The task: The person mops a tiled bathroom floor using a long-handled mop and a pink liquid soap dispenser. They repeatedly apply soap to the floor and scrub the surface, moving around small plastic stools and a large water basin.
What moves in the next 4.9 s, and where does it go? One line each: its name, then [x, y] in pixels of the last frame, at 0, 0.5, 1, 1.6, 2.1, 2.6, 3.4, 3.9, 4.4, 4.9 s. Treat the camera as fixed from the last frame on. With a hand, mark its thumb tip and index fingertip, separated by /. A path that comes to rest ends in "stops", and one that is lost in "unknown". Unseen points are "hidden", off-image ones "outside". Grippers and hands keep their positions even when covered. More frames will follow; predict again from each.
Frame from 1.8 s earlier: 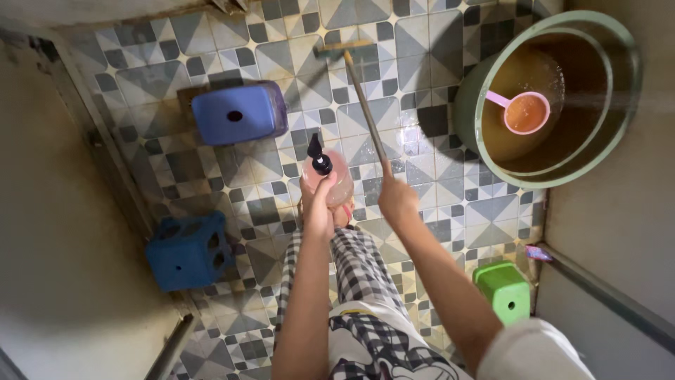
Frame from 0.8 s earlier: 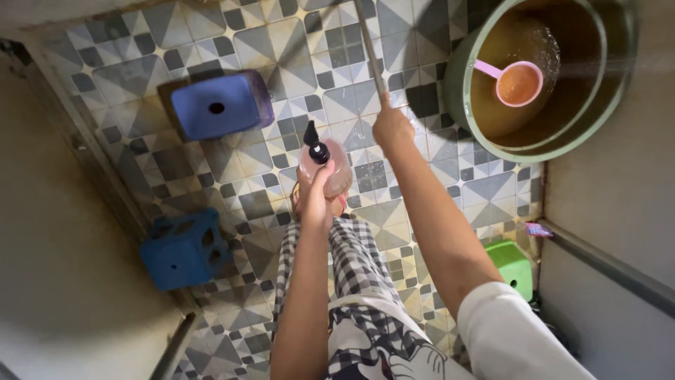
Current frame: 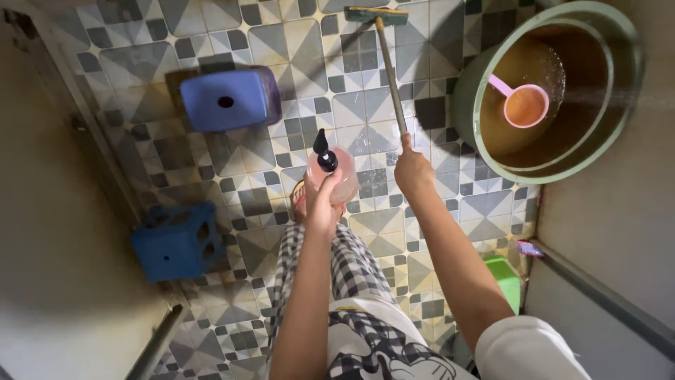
long-handled floor scrub brush: [390, 72] [386, 65] [315, 57] [294, 94] [299, 113] [296, 117] [293, 39] [275, 23] [271, 21] [268, 19]
pink soap pump bottle: [331, 174] [326, 172] [287, 182] [205, 204] [215, 214] [209, 215] [181, 208] [180, 176] [178, 168] [172, 176]
left hand: [336, 173]/[323, 153] [331, 172]/[316, 160] [288, 183]/[283, 170] [204, 204]/[217, 181] [215, 223]/[212, 187] [208, 216]/[207, 186] [187, 207]/[192, 174] [178, 176]/[175, 145] [176, 169]/[182, 139] [173, 168]/[176, 139]
right hand: [403, 158]/[410, 131] [402, 147]/[408, 120] [342, 130]/[344, 106] [298, 159]/[306, 147] [313, 184]/[319, 169] [313, 189]/[318, 175] [318, 115]/[322, 106] [295, 91]/[301, 89] stops

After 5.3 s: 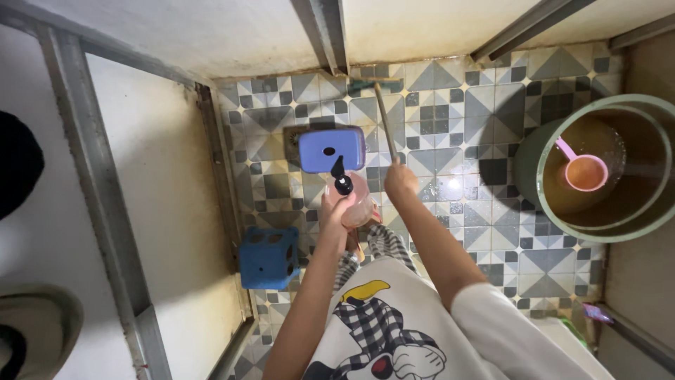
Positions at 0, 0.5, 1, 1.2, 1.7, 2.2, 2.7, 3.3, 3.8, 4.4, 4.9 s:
long-handled floor scrub brush: [384, 116] [387, 117] [392, 127] [398, 107] [408, 110] [418, 136] [435, 158] [427, 165] [380, 195] [366, 194] [367, 178]
pink soap pump bottle: [347, 197] [351, 194] [352, 194] [354, 195] [359, 197] [367, 204] [370, 208] [359, 228] [342, 234] [325, 234] [326, 229]
purple-blue plastic stool: [331, 149] [331, 149] [331, 149] [331, 149] [331, 149] [331, 149] [331, 149] [331, 149] [318, 155] [279, 166] [279, 166]
left hand: [353, 194]/[345, 174] [356, 194]/[350, 175] [356, 191]/[355, 174] [360, 191]/[357, 174] [362, 194]/[358, 176] [369, 202]/[364, 184] [372, 209]/[362, 189] [362, 229]/[356, 208] [340, 234]/[337, 215] [322, 232]/[324, 219] [323, 228]/[322, 213]
right hand: [393, 168]/[398, 160] [396, 177]/[401, 164] [400, 189]/[405, 172] [405, 160]/[408, 148] [416, 167]/[418, 160] [422, 191]/[425, 187] [424, 223]/[436, 206] [425, 215]/[428, 209] [392, 253]/[394, 237] [377, 249]/[383, 235] [385, 247]/[387, 223]

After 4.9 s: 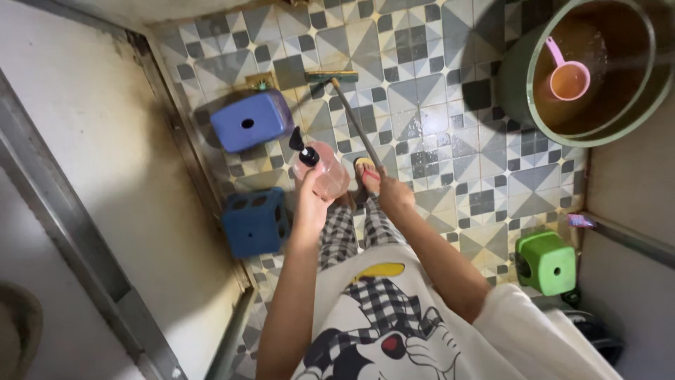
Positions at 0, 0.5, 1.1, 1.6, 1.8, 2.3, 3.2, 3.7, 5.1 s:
long-handled floor scrub brush: [353, 116] [356, 114] [368, 112] [362, 96] [353, 63] [352, 60] [365, 63] [405, 59] [452, 45]
pink soap pump bottle: [320, 171] [319, 170] [321, 159] [322, 155] [326, 155] [323, 150] [327, 155] [338, 145] [370, 139]
left hand: [317, 169]/[312, 155] [318, 168]/[316, 156] [317, 158]/[318, 148] [319, 152]/[318, 142] [322, 150]/[323, 141] [320, 146]/[319, 136] [324, 153]/[324, 145] [335, 138]/[335, 131] [370, 134]/[365, 125]
right hand: [383, 188]/[381, 163] [381, 175]/[380, 154] [398, 178]/[399, 159] [391, 158]/[390, 135] [383, 123]/[381, 105] [379, 126]/[381, 105] [391, 138]/[389, 114] [425, 133]/[429, 116] [446, 116]/[455, 96]

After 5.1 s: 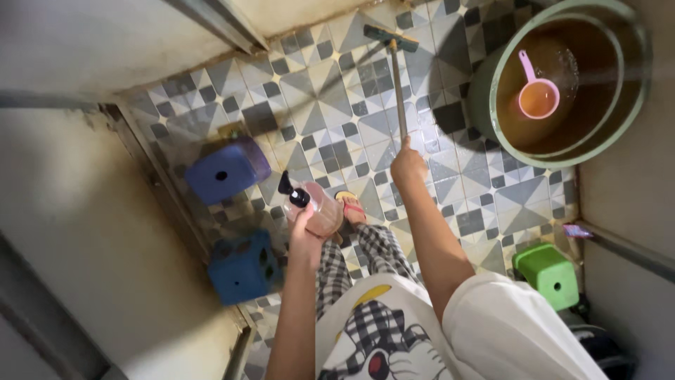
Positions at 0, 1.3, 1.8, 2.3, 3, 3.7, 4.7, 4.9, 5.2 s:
long-handled floor scrub brush: [399, 87] [426, 116] [456, 81] [532, 4] [519, 2] [543, 1] [513, 3] outside [480, 22]
pink soap pump bottle: [313, 208] [346, 185] [376, 142] [449, 77] [470, 39] [457, 53] [443, 56] [435, 58] [420, 66]
left hand: [310, 207]/[309, 192] [348, 184]/[342, 166] [381, 138]/[371, 123] [457, 69]/[442, 55] [485, 31]/[459, 27] [467, 44]/[450, 38] [455, 46]/[432, 44] [444, 48]/[425, 50] [427, 53]/[408, 52]
right hand: [403, 156]/[410, 134] [413, 177]/[422, 164] [430, 145]/[442, 131] [487, 70]/[506, 54] [470, 82]/[491, 63] [500, 74]/[518, 58] [472, 83]/[490, 61] [491, 77]/[502, 59] [443, 98]/[460, 78]

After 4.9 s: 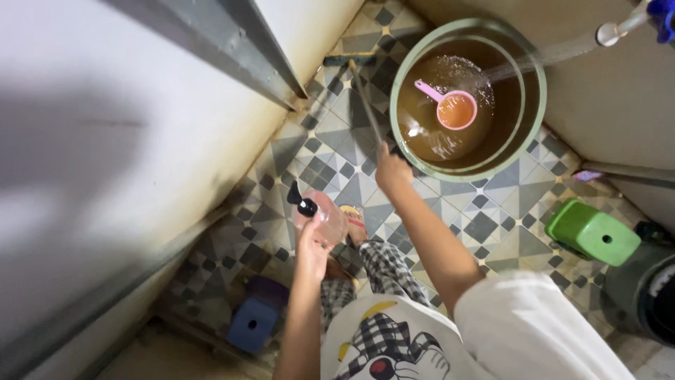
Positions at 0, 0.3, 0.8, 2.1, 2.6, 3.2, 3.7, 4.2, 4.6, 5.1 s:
long-handled floor scrub brush: [365, 100] [348, 137] [340, 159] [375, 119] [387, 90] [401, 62] [392, 70] [380, 77] [375, 84] [370, 155]
pink soap pump bottle: [320, 217] [312, 232] [301, 280] [313, 236] [325, 209] [327, 196] [328, 199] [330, 207] [323, 213] [299, 274]
left hand: [317, 218]/[313, 206] [306, 234]/[300, 219] [296, 282]/[300, 269] [309, 236]/[307, 222] [323, 209]/[316, 197] [327, 192]/[322, 177] [326, 197]/[324, 189] [326, 206]/[320, 199] [318, 211]/[318, 200] [294, 277]/[297, 259]
right hand: [385, 165]/[386, 142] [359, 204]/[364, 178] [349, 223]/[356, 199] [373, 193]/[385, 167] [385, 162]/[396, 135] [397, 127]/[407, 104] [391, 139]/[401, 116] [387, 148]/[393, 120] [378, 157]/[385, 129] [387, 212]/[387, 194]

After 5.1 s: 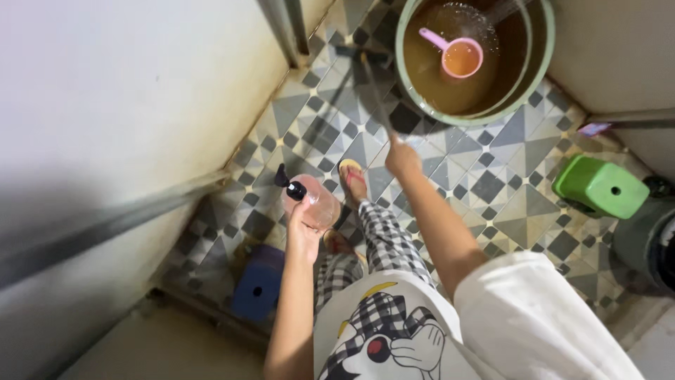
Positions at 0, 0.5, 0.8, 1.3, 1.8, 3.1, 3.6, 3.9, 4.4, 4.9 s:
long-handled floor scrub brush: [377, 93] [385, 155] [384, 140] [397, 147] [413, 161] [333, 267] [295, 285] [308, 290] [311, 296] [316, 306]
pink soap pump bottle: [309, 202] [312, 253] [321, 258] [340, 268] [368, 283] [340, 369] outside outside outside outside
purple-blue plastic stool: [259, 284] [259, 284] [259, 284] [259, 284] [259, 284] [259, 284] [259, 284] [259, 284] [261, 290] [263, 300]
left hand: [304, 200]/[306, 191] [308, 253]/[314, 242] [320, 258]/[325, 248] [338, 271]/[339, 259] [367, 288]/[367, 273] [336, 376]/[338, 358] outside/[322, 370] outside/[317, 374] outside/[314, 375] outside
right hand: [396, 153]/[394, 136] [402, 217]/[403, 195] [402, 190]/[404, 175] [408, 192]/[412, 175] [436, 212]/[433, 192] [388, 305]/[373, 283] [357, 313]/[340, 294] [371, 317]/[351, 299] [377, 336]/[356, 310] [380, 341]/[360, 321]

